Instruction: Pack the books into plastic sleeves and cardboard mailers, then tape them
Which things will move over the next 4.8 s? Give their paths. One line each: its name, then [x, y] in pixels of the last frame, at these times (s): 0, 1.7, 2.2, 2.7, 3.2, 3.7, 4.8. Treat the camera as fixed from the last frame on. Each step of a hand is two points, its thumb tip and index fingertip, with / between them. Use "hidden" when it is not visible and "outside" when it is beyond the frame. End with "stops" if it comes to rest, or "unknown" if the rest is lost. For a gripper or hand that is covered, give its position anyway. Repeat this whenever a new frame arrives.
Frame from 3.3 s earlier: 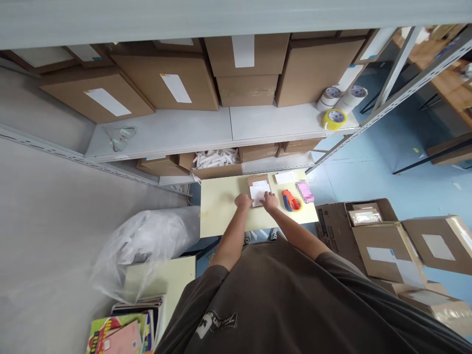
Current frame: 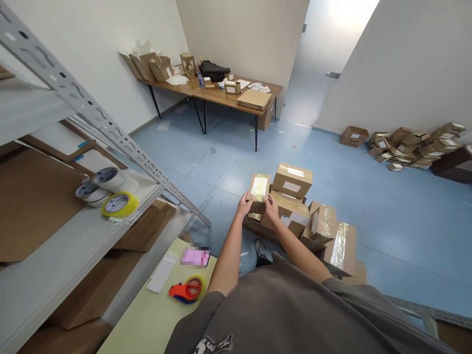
orange and blue tape dispenser: [187, 290] [187, 290] [187, 290] [195, 280] [154, 311] outside outside
left hand: [255, 197]/[252, 191] outside [160, 350]/[160, 339] unknown
right hand: [265, 198]/[266, 193] outside/[127, 342] [185, 299]/[184, 292] [190, 295]/[194, 285] [159, 326]/[164, 305] outside outside

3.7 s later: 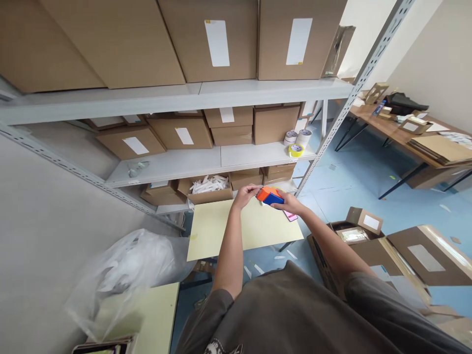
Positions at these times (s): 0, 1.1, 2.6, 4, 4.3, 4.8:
orange and blue tape dispenser: [270, 197] [266, 179] [260, 155] stops
left hand: [260, 189]/[260, 190] [244, 166]/[246, 168] [242, 180]/[239, 176] outside outside outside
right hand: [270, 205]/[273, 199] [268, 185]/[270, 180] [258, 171]/[255, 168] outside outside outside

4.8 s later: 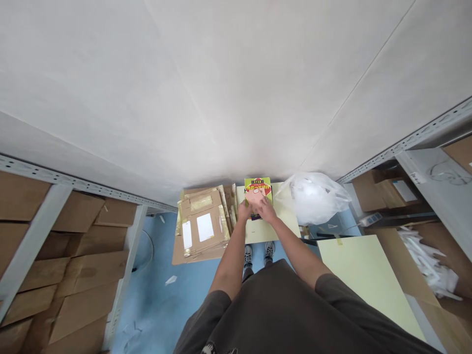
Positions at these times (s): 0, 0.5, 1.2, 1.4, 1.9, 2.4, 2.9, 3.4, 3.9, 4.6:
small pink book: [255, 199] [252, 197] [298, 218] [342, 253] [459, 353] outside outside outside outside [411, 308]
left hand: [250, 204]/[249, 203] [245, 199]/[244, 194] [291, 218]/[288, 210] [337, 255]/[330, 240] [454, 343]/[440, 322] outside outside outside outside [414, 314]/[409, 298]
right hand: [258, 209]/[257, 199] [257, 203]/[260, 194] [304, 230]/[305, 221] [353, 271]/[350, 258] outside outside outside outside outside [432, 340]/[428, 329]

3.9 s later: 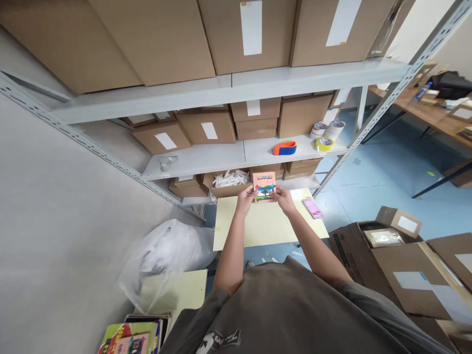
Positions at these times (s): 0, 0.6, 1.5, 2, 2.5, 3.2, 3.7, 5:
orange and blue tape dispenser: [285, 148] [285, 148] [285, 148] [285, 148] [285, 148] [282, 148] [285, 155] [297, 211]
small pink book: [265, 187] [252, 206] [232, 205] [222, 205] stops
left hand: [258, 191]/[257, 184] [248, 211]/[245, 206] unknown
right hand: [269, 192]/[268, 188] [258, 208]/[257, 204] unknown

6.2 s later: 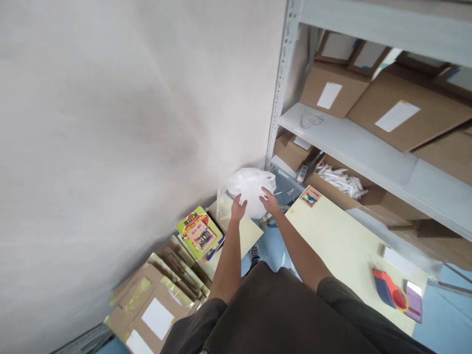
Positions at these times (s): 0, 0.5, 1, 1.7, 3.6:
translucent plastic sleeve: hidden hidden [230, 198] [243, 205] [320, 237]
right hand: [260, 196]/[260, 187] [236, 198]/[233, 190] [240, 196]/[239, 192] [263, 194]/[265, 189] [343, 268]/[344, 269]

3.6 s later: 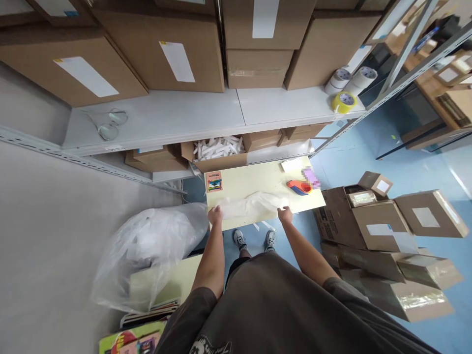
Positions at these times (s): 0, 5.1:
translucent plastic sleeve: [249, 206] [265, 205]
left hand: [218, 206]/[222, 210] [244, 215]/[245, 212]
right hand: [277, 208]/[278, 207] [241, 204]/[246, 207]

